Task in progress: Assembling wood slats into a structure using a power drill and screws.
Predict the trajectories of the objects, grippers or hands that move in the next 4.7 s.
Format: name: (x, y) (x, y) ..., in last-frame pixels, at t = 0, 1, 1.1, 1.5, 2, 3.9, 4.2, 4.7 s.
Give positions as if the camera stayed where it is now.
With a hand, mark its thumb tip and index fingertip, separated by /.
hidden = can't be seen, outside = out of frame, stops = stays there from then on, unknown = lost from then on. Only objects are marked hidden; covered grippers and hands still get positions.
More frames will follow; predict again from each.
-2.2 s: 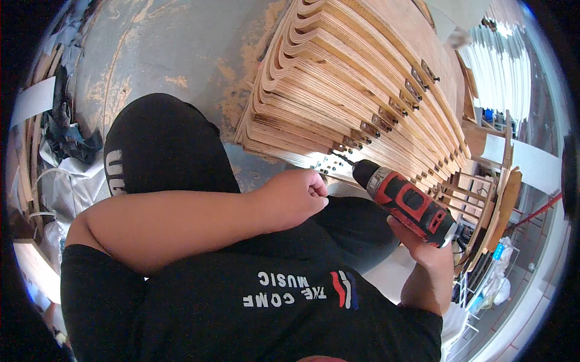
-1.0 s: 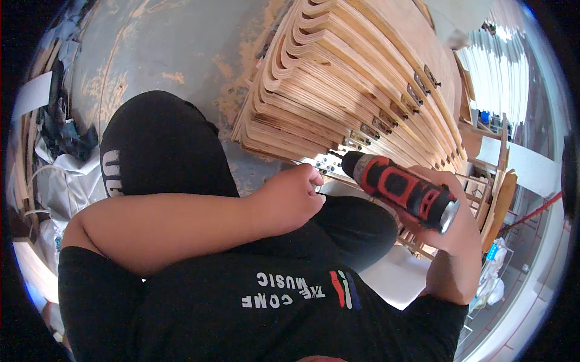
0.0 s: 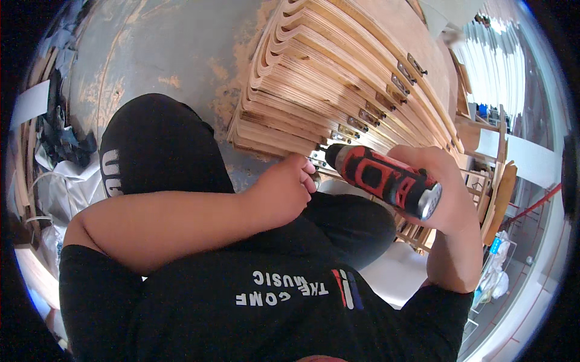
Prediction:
red and black cordless drill: (381, 177) (388, 232) (385, 234) (391, 230) (404, 199) (402, 227) (392, 241) (396, 239)
left hand: (302, 185)/(310, 175) (327, 184)/(325, 184) (329, 187)/(327, 188) (332, 185)/(329, 187) (318, 190)/(315, 182) (318, 178)/(318, 179) (328, 190)/(333, 188) (334, 187)/(334, 189)
right hand: (395, 207)/(392, 163) (363, 251)/(370, 233) (361, 252)/(369, 232) (365, 248)/(376, 228) (388, 224)/(399, 199) (384, 242)/(392, 221) (371, 256)/(381, 235) (376, 254)/(385, 232)

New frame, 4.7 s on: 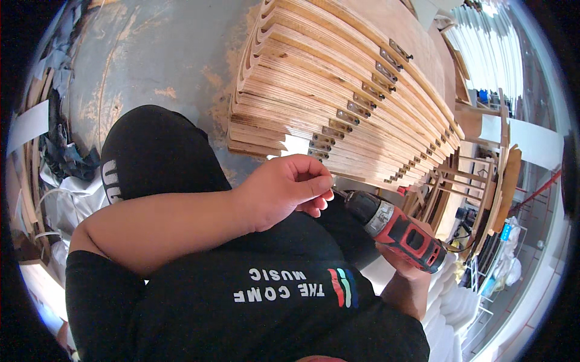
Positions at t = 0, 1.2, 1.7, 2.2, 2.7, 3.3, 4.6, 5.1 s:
red and black cordless drill: (399, 233) (408, 178) (413, 169) (408, 160) (405, 165) (456, 115) (460, 103) (460, 103)
left hand: (329, 183)/(330, 185) (327, 199)/(325, 189) (328, 203)/(324, 193) (327, 202)/(323, 194) (329, 203)/(324, 195) (326, 199)/(313, 201) (304, 200)/(315, 190) (252, 175)/(248, 169)
right hand: (379, 249)/(386, 226) (396, 206)/(404, 178) (411, 207)/(420, 164) (416, 203)/(425, 148) (407, 195)/(409, 151) (458, 142)/(469, 115) (418, 248)/(417, 223) (320, 230)/(316, 233)

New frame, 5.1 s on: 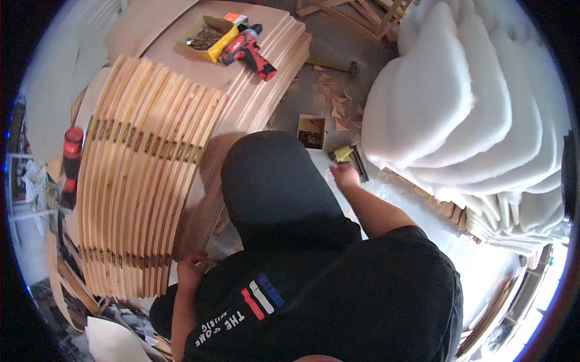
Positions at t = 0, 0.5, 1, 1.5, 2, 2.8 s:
handful of black screws: hidden hidden hidden hidden (323, 130) (239, 156)
left hand: (207, 261)/(205, 259) (213, 263)/(212, 259) (218, 261)/(215, 258) (222, 262)/(220, 257) (219, 259)/(217, 252) (170, 244)/(196, 227)
right hand: (331, 168)/(335, 172) (305, 143)/(308, 134) (308, 146)/(310, 136) (316, 138)/(315, 133) (329, 122)/(322, 121) (253, 107)/(220, 144)

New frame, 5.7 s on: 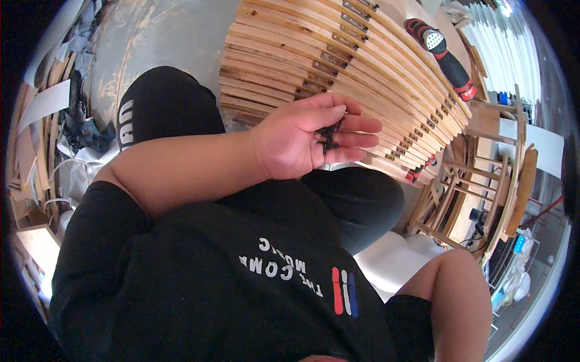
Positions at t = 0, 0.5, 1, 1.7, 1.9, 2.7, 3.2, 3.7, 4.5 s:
red and black cordless drill: (440, 54) (440, 54) (440, 54) (440, 54) (440, 54) (489, 67) (426, 196) (429, 191) (432, 137)
left hand: (340, 106)/(357, 107) (336, 95)/(358, 105) (353, 111)/(379, 111) (345, 120)/(351, 121) (341, 118)/(349, 120) (335, 114)/(337, 114) (342, 119)/(347, 119) (348, 118)/(349, 125) (353, 139)/(354, 142)

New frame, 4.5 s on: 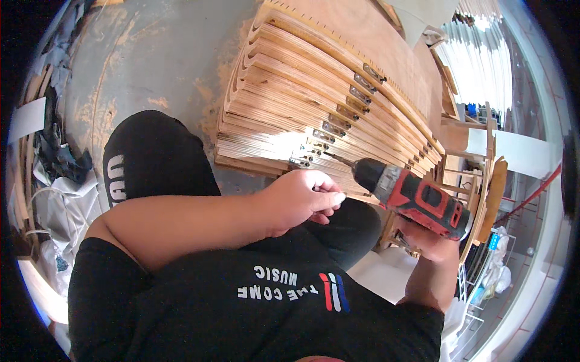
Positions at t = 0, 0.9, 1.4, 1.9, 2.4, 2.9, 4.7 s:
red and black cordless drill: (413, 196) (392, 166) (383, 168) (379, 160) (407, 187) (412, 236) (400, 237)
left hand: (344, 199)/(344, 199) (329, 179)/(331, 176) (330, 179)/(330, 181) (323, 186)/(329, 180) (323, 169)/(330, 182) (327, 157)/(351, 164) (333, 177)/(334, 177)
right hand: (396, 229)/(404, 195) (391, 200)/(388, 172) (393, 205)/(402, 158) (389, 194)/(397, 156) (391, 215)/(402, 183) (387, 257)/(403, 230) (373, 254)/(387, 233)

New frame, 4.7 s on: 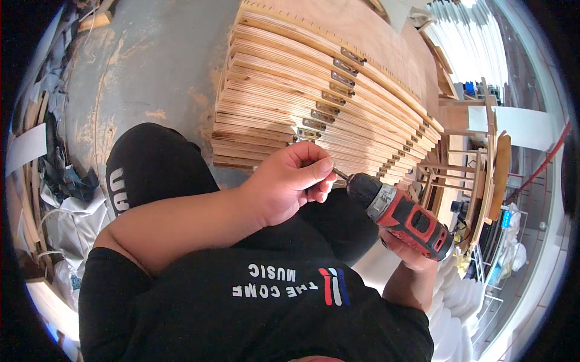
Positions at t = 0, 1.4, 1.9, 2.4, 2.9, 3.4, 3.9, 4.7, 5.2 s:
red and black cordless drill: (403, 217) (402, 160) (400, 151) (392, 135) (381, 129) (394, 162) (395, 207) (398, 206) (389, 210)
handful of black screws: hidden hidden hidden hidden hidden hidden (309, 175) (312, 177) (301, 187)
left hand: (326, 163)/(328, 164) (302, 163)/(306, 132) (302, 168)/(307, 136) (302, 169)/(305, 144) (300, 167)/(305, 139) (301, 166)/(305, 136) (318, 159)/(334, 148) (318, 152)/(337, 144) (317, 153)/(321, 156)
right hand: (379, 237)/(390, 214) (392, 193)/(396, 163) (393, 183)/(393, 152) (399, 174)/(395, 146) (391, 171)/(389, 137) (391, 190)/(400, 158) (372, 227)/(376, 212) (374, 225)/(378, 207) (368, 229)/(372, 212)

